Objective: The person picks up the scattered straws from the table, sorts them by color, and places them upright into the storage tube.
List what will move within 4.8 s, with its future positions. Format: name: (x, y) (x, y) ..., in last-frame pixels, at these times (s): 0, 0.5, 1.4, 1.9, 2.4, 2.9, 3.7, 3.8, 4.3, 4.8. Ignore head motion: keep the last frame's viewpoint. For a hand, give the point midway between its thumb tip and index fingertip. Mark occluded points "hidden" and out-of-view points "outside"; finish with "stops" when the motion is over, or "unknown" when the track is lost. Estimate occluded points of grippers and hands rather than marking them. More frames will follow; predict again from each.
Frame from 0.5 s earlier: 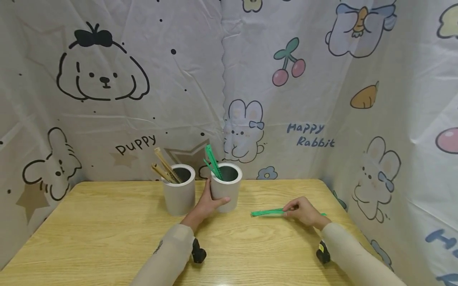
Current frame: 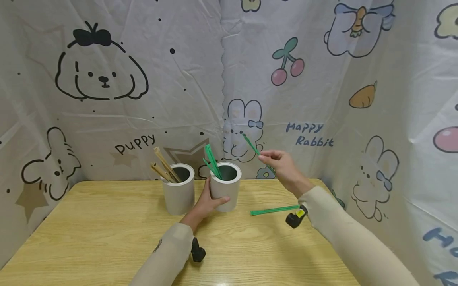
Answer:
green straw: (260, 155) (230, 134) hidden hidden hidden hidden hidden hidden hidden hidden
green straw: (279, 210) (279, 210) (279, 210) (279, 210) (280, 209) (267, 170) (230, 133) (227, 137) (222, 158) hidden
right hand: (257, 157) (228, 131) (256, 175) (272, 201) (271, 207) (267, 171) (230, 132) (228, 135) (223, 157) (234, 166)

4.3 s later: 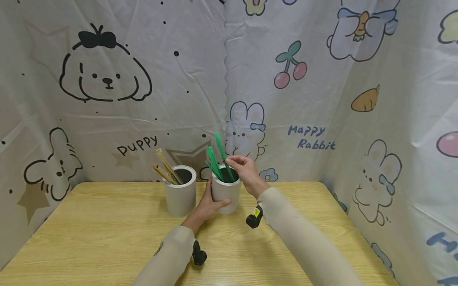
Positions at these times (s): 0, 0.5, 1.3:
right hand: (226, 159) (236, 169) (235, 182)

